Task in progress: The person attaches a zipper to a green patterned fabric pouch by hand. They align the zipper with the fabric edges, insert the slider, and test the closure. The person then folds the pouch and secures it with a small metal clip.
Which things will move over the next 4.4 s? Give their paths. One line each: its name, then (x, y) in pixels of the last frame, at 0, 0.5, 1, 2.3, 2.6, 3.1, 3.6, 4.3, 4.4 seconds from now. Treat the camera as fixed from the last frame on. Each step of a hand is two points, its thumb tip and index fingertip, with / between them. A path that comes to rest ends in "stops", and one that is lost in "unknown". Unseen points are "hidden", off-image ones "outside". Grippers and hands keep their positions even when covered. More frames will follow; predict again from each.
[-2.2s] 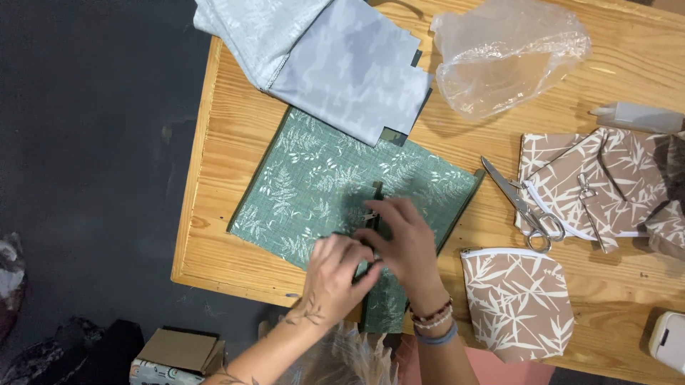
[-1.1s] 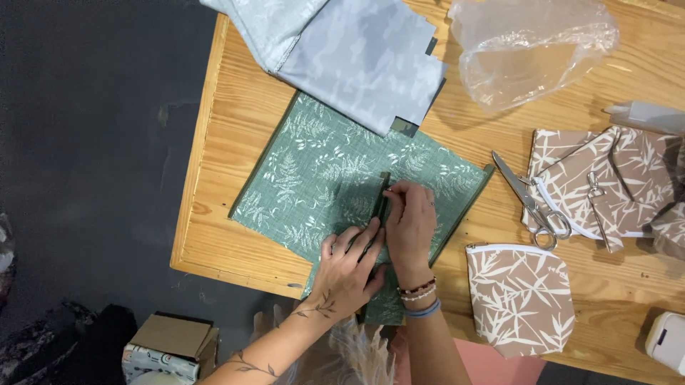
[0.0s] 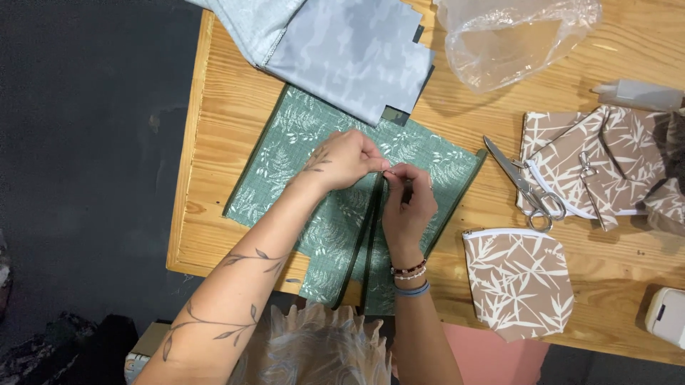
metal zipper slider: (386, 171) (387, 160) (379, 161) (377, 174) (376, 179) (380, 178) stops
left hand: (388, 161)/(383, 170) (382, 159)/(385, 162) (380, 172)/(381, 160) (376, 183)/(379, 170) (372, 187)/(377, 177) (369, 177)/(382, 170) (375, 190)/(390, 173) (380, 183)/(389, 170) (379, 182)/(388, 166)
right hand: (393, 169)/(394, 172) (391, 157)/(392, 158) (375, 194)/(401, 167) (371, 186)/(368, 193) (367, 187)/(366, 195) (384, 187)/(383, 188) (373, 193)/(380, 187) (378, 186)/(389, 168) (377, 185)/(389, 170)

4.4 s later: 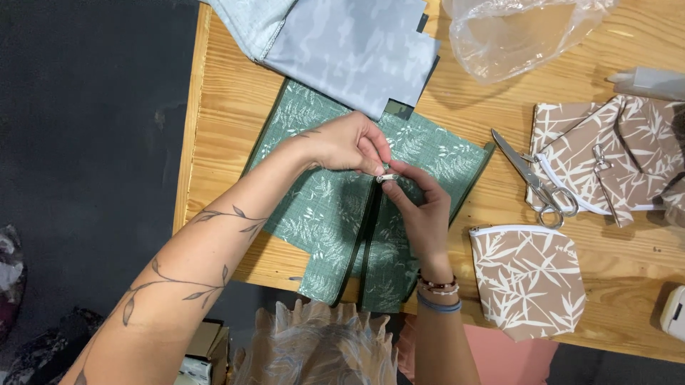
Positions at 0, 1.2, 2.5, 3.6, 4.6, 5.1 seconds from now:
green leaf-print pouch fabric with zipper: (361, 248) (358, 249) (361, 247) (361, 247) (366, 264) outside
metal zipper slider: (385, 178) hidden (385, 171) (381, 176) (390, 212) outside
left hand: (381, 178)/(390, 161) (380, 170)/(374, 156) (382, 181)/(387, 166) (377, 177)/(382, 159) (382, 216)/(405, 186) outside
right hand: (379, 181)/(391, 165) (385, 188)/(380, 184) (387, 172)/(395, 161) (384, 184)/(374, 188) (368, 218)/(379, 227) outside

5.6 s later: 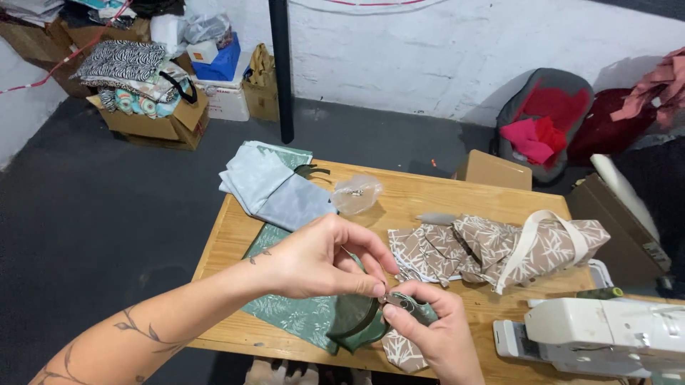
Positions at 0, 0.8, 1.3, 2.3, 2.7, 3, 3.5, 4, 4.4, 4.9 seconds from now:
green leaf-print pouch fabric with zipper: (364, 319) (371, 338) (375, 295) (401, 241) (389, 240) (383, 235) (383, 245) (382, 251) (387, 268) (384, 251)
metal zipper slider: (385, 298) (409, 299) (406, 276) (425, 222) (419, 229) (410, 232) (401, 240) (402, 255) (414, 248) (413, 271)
left hand: (385, 294)/(393, 280) (399, 305)/(413, 284) (402, 278)/(418, 259) (444, 175)/(461, 170) (441, 195)/(462, 147) (421, 215)/(419, 195) (413, 219)/(420, 190) (404, 247)/(404, 237) (410, 289)/(412, 273) (403, 269)/(398, 255)
right hand: (385, 308)/(389, 312) (397, 304)/(404, 313) (394, 284)/(396, 283) (457, 222)/(434, 222) (439, 227)/(432, 231) (430, 230)/(424, 236) (410, 242)/(411, 244) (415, 249)/(411, 253) (435, 250)/(429, 253) (435, 280)/(430, 283)

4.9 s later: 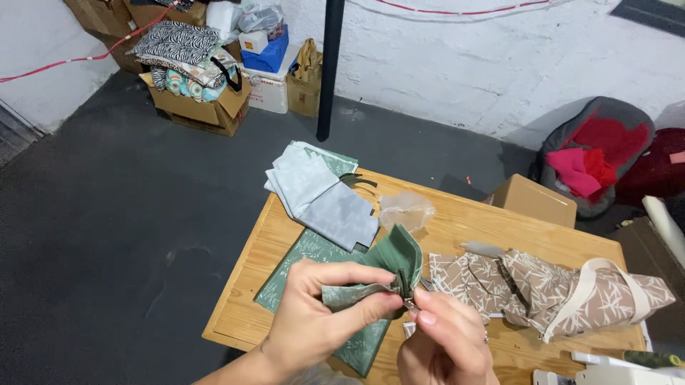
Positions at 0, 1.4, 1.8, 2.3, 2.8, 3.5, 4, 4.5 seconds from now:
green leaf-print pouch fabric with zipper: (383, 280) (374, 305) (351, 313) (287, 321) (287, 329) (346, 310) stops
metal zipper slider: (409, 304) (390, 276) (384, 291) (283, 270) (267, 276) (345, 296) (350, 284) (350, 285)
left hand: (400, 300)/(396, 285) (387, 271)/(391, 264) (385, 284)/(391, 289) (283, 264)/(286, 264) (263, 272)/(268, 270) (342, 286)/(347, 280) (349, 279)/(353, 278) (350, 286)/(351, 286)
right hand: (430, 316)/(425, 318) (402, 288)/(394, 282) (401, 287)/(389, 211) (353, 333)/(346, 319) (333, 342)/(336, 340) (362, 303)/(365, 301) (366, 294)/(368, 299) (363, 296)/(365, 298)

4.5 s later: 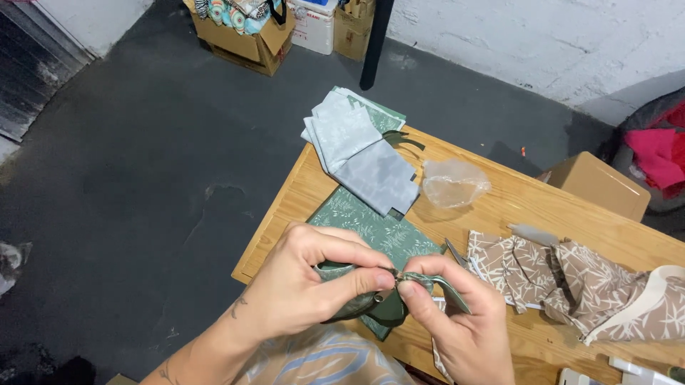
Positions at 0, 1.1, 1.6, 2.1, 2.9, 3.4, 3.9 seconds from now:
green leaf-print pouch fabric with zipper: (380, 299) (386, 306) (414, 288) (404, 301) (437, 298) (417, 296) (413, 274)
metal zipper slider: (394, 276) hidden hidden (477, 282) (484, 264) (471, 263) (455, 259)
left hand: (394, 277)/(395, 277) (421, 287)/(426, 283) (421, 270)/(425, 278) (493, 261)/(466, 278) (490, 316)/(515, 249) (471, 274)/(477, 245) (470, 245)/(430, 258)
right hand: (404, 283)/(405, 286) (423, 289)/(423, 281) (420, 282)/(421, 270) (476, 291)/(489, 290) (494, 260)/(502, 270) (452, 295)/(474, 289) (438, 257)/(458, 269)

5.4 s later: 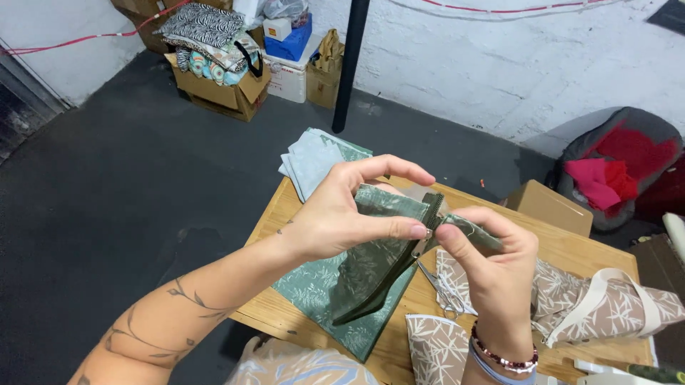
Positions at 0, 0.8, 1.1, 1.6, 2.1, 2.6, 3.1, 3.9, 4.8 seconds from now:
green leaf-print pouch fabric with zipper: (387, 255) (397, 235) (396, 216) (395, 210) (395, 211) (393, 209) (393, 215) (358, 240) (381, 268)
metal zipper slider: (422, 243) (424, 221) (420, 206) (412, 199) (415, 198) (410, 198) (410, 202) (398, 221) (420, 255)
left hand: (424, 231)/(429, 186) (410, 195)/(415, 184) (388, 169)/(393, 158) (376, 157)/(376, 154) (379, 156)/(379, 154) (373, 156)/(375, 156) (374, 160)/(374, 161) (398, 208)/(401, 213) (408, 256)/(413, 235)
right hand: (438, 228)/(443, 224) (482, 203)/(473, 237) (485, 193)/(485, 189) (483, 186)/(476, 188) (483, 184)/(478, 187) (479, 183)/(475, 186) (480, 187)/(475, 190) (391, 231)/(401, 222) (441, 259)/(430, 264)

